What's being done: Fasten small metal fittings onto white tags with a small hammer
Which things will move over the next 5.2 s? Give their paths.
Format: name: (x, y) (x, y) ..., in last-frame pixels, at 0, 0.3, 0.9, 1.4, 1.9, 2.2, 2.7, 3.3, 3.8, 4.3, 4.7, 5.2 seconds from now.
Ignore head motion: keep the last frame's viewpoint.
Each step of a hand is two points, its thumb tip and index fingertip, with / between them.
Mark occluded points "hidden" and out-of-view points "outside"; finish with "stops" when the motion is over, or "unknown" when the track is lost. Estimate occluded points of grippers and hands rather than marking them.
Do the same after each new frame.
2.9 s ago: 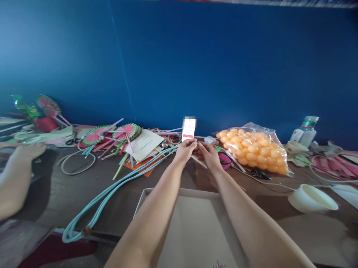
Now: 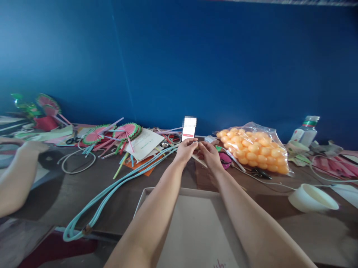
left hand: (199, 142)/(198, 140) (199, 142)/(198, 140) (200, 140)/(198, 139) (199, 141)/(198, 140) (198, 141)/(197, 140) (197, 140)/(197, 141) (195, 139)/(194, 139) (195, 140)/(193, 140) (195, 141)/(194, 141) (195, 140)/(193, 140) (192, 138)/(191, 139) (191, 139)/(191, 138)
right hand: (199, 142)/(198, 143) (199, 142)/(198, 142) (199, 142)/(198, 142) (199, 143)/(198, 142) (198, 143)/(197, 143) (197, 144)/(196, 143) (217, 150)/(217, 150) (217, 155)/(219, 155) (216, 152)/(216, 152) (216, 154)/(215, 152) (213, 139)/(210, 139) (199, 142)/(200, 141)

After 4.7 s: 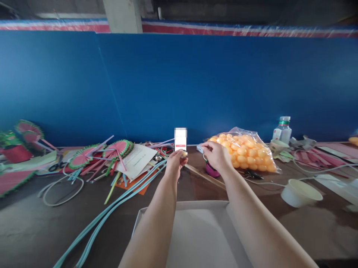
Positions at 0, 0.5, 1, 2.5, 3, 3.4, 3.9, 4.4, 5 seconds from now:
right hand: (203, 148)/(201, 148) (190, 153)/(191, 151) (191, 154)/(192, 152) (193, 154)/(193, 155) stops

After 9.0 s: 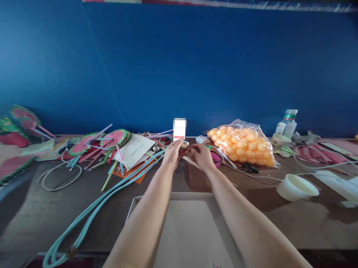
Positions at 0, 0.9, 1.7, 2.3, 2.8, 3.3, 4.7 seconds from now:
small hammer with wooden handle: (195, 165) (197, 154) (200, 154) stops
small shiny metal fitting: (185, 144) (176, 144) (176, 144) (175, 143) stops
left hand: (184, 139)/(185, 138) (173, 139)/(174, 139) (173, 140)/(173, 138) (172, 139)/(172, 137) stops
right hand: (191, 149)/(189, 149) (192, 153)/(191, 151) (190, 149)/(190, 142) stops

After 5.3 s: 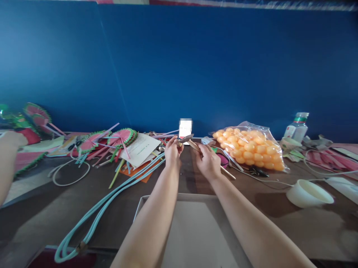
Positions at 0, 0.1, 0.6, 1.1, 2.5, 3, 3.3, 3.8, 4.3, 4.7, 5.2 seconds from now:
small hammer with wooden handle: (206, 155) (207, 154) (207, 155) (207, 155) (212, 162) (210, 170) (208, 173) (203, 174) (202, 172) stops
left hand: (177, 140)/(177, 136) (177, 140)/(177, 136) (176, 140)/(175, 137) (176, 140)/(175, 137) (171, 140)/(171, 139) (173, 143)/(172, 141) (176, 144)/(176, 142) (179, 143)/(178, 142) stops
right hand: (197, 150)/(196, 144) (197, 150)/(196, 143) (197, 150)/(196, 144) (197, 150)/(196, 144) (198, 156)/(196, 155) (196, 163)/(194, 163) (197, 165)/(194, 165) stops

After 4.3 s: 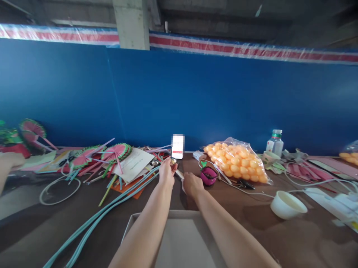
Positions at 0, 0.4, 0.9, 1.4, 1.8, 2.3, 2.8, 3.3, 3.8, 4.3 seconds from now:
right hand: (185, 179)/(184, 178) (183, 180)/(184, 177) (186, 181)/(184, 177) (184, 171)/(183, 169) (201, 160)/(199, 160) (207, 175)/(208, 173) (207, 175)/(208, 174) (207, 176)/(206, 174) stops

